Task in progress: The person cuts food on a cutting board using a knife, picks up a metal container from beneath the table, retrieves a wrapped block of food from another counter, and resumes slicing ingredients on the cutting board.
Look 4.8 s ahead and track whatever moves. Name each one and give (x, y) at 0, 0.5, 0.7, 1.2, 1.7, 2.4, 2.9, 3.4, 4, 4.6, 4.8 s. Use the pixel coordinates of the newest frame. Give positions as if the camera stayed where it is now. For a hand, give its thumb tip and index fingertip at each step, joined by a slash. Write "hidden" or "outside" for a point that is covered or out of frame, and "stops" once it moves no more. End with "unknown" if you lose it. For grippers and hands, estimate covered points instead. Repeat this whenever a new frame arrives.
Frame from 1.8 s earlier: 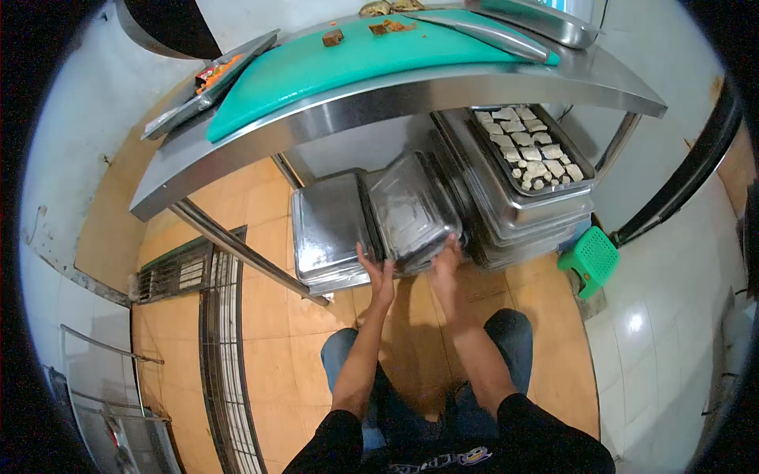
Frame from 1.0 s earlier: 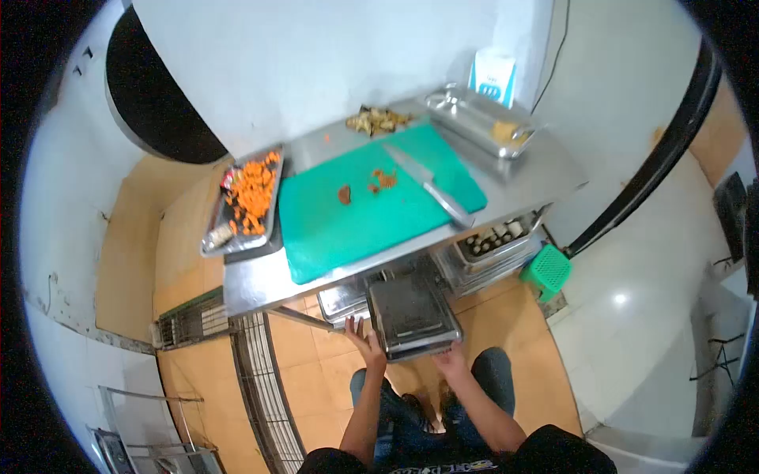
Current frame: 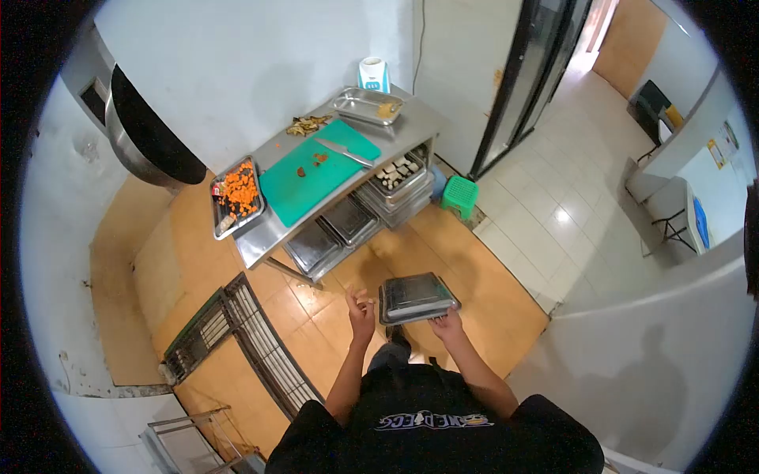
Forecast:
shallow rectangular metal tray: (417, 297) (445, 362) (449, 371) (470, 393) (506, 455) outside outside (648, 455) stops
plastic-wrapped white food block: hidden hidden hidden hidden hidden (643, 432) (643, 432) (643, 432) (643, 432) (628, 446) outside
left hand: (371, 301)/(352, 284) (407, 390)/(388, 373) (398, 401)/(377, 387) (413, 434)/(396, 419) (446, 453)/(436, 441) outside/(560, 468) outside/(608, 473) outside/(623, 468) (634, 462)/(638, 456) outside/(604, 470) outside/(582, 473)
right hand: (452, 301)/(441, 297) (477, 361)/(466, 358) (480, 370)/(471, 367) (505, 420)/(500, 413) (520, 463)/(518, 459) outside unknown

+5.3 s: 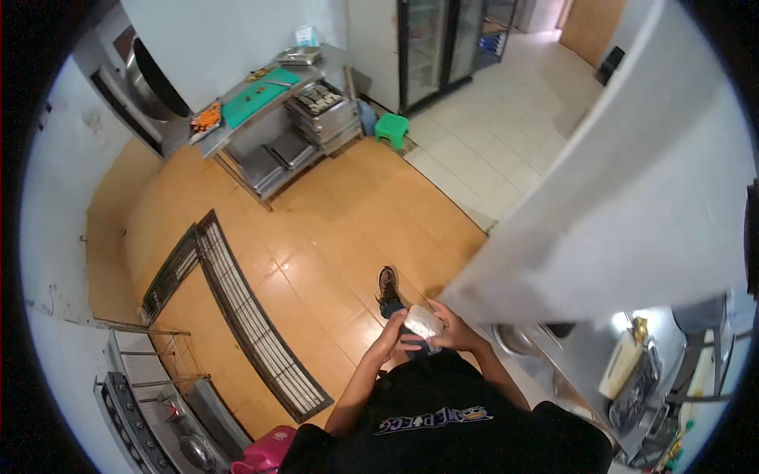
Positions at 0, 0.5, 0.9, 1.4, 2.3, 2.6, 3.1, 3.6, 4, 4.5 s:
plastic-wrapped white food block: (423, 324) (345, 193) (306, 171) (261, 113) (242, 91) stops
brown food chunk: (247, 98) (247, 98) (247, 98) (247, 98) (247, 98) (247, 98) (247, 98) (256, 93) stops
left hand: (404, 311)/(411, 312) (341, 189)/(330, 177) (302, 172)/(295, 168) (255, 109)/(250, 107) (230, 86)/(232, 90) (231, 82)/(229, 92) (243, 93)/(237, 92) (257, 87)/(252, 86) (262, 87)/(258, 86) (259, 87)/(259, 87)
right hand: (430, 339)/(428, 300) (351, 202)/(340, 161) (306, 156)/(308, 138) (278, 108)/(282, 106) (274, 69)/(274, 69) (285, 69)/(284, 69) (278, 85)/(275, 75) (274, 79)/(275, 74) (272, 82)/(273, 78) (272, 81)/(269, 75)

